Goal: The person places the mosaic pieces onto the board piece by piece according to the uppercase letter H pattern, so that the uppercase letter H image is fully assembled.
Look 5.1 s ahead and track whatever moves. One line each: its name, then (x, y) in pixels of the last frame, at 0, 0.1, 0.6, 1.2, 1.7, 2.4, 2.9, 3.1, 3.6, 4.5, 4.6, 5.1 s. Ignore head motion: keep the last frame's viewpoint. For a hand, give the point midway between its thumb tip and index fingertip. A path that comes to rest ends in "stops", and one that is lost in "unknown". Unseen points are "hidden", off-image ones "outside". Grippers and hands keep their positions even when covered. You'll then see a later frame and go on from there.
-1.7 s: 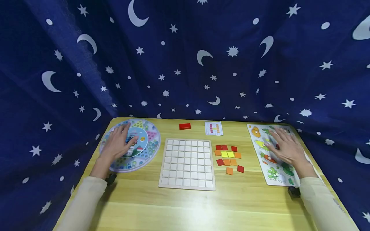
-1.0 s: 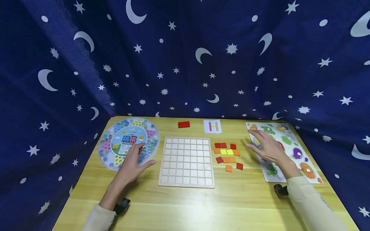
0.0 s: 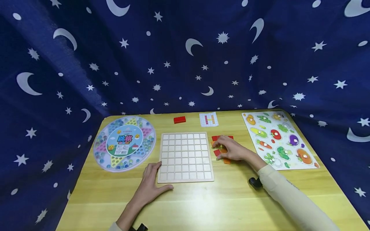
red square mosaic tile: (217, 153) (217, 153) (217, 152) (217, 151) (216, 149) (215, 149) (202, 143) (193, 141) (180, 139) (177, 141) stops
right hand: (219, 154) (219, 155) (221, 155) (219, 154) (219, 153) (218, 152) (205, 147) (197, 144) (182, 141) (180, 143) stops

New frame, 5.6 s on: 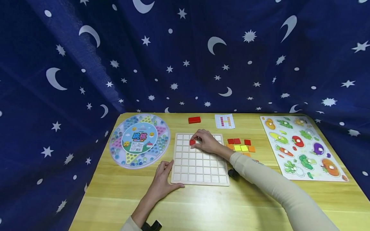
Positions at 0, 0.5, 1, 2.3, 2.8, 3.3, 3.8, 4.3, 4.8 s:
right hand: (195, 145) (195, 145) (195, 146) (235, 139) (240, 139) (238, 140) (238, 138) (238, 138) (234, 138)

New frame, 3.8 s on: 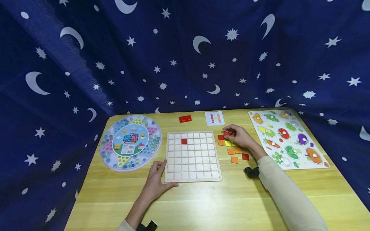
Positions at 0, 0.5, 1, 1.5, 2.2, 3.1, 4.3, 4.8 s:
red square mosaic tile: (227, 135) (226, 134) (222, 134) (204, 139) (184, 146) stops
right hand: (228, 134) (228, 133) (224, 134) (204, 140) (185, 148) stops

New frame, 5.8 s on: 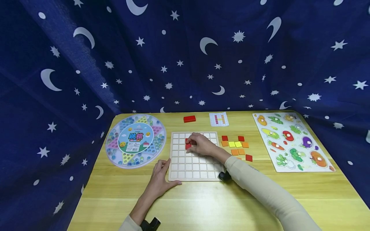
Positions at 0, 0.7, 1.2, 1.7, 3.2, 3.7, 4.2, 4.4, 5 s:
right hand: (190, 149) (223, 137) (229, 137) (229, 137) (229, 137) (229, 137) (229, 136) (229, 136) (224, 136)

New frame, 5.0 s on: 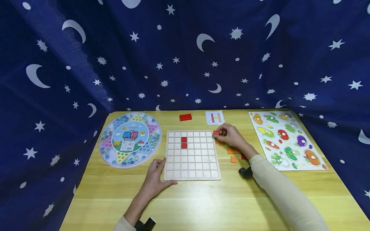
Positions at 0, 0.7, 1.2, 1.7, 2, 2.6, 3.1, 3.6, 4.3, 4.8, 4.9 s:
red square mosaic tile: (216, 133) (188, 146) (184, 151) stops
right hand: (220, 135) (193, 148) (188, 153) (188, 154) (187, 154) (186, 151) (187, 150) (189, 150) (234, 135) (241, 136) (241, 136)

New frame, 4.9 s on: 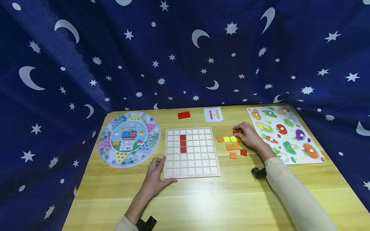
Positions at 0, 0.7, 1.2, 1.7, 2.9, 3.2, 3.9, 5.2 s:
red square mosaic tile: (235, 132) (236, 131) (235, 131) (234, 131) (223, 130) (210, 134) (185, 154) (183, 156)
right hand: (239, 132) (240, 131) (240, 131) (239, 131) (227, 131) (213, 135) (187, 156) (185, 159)

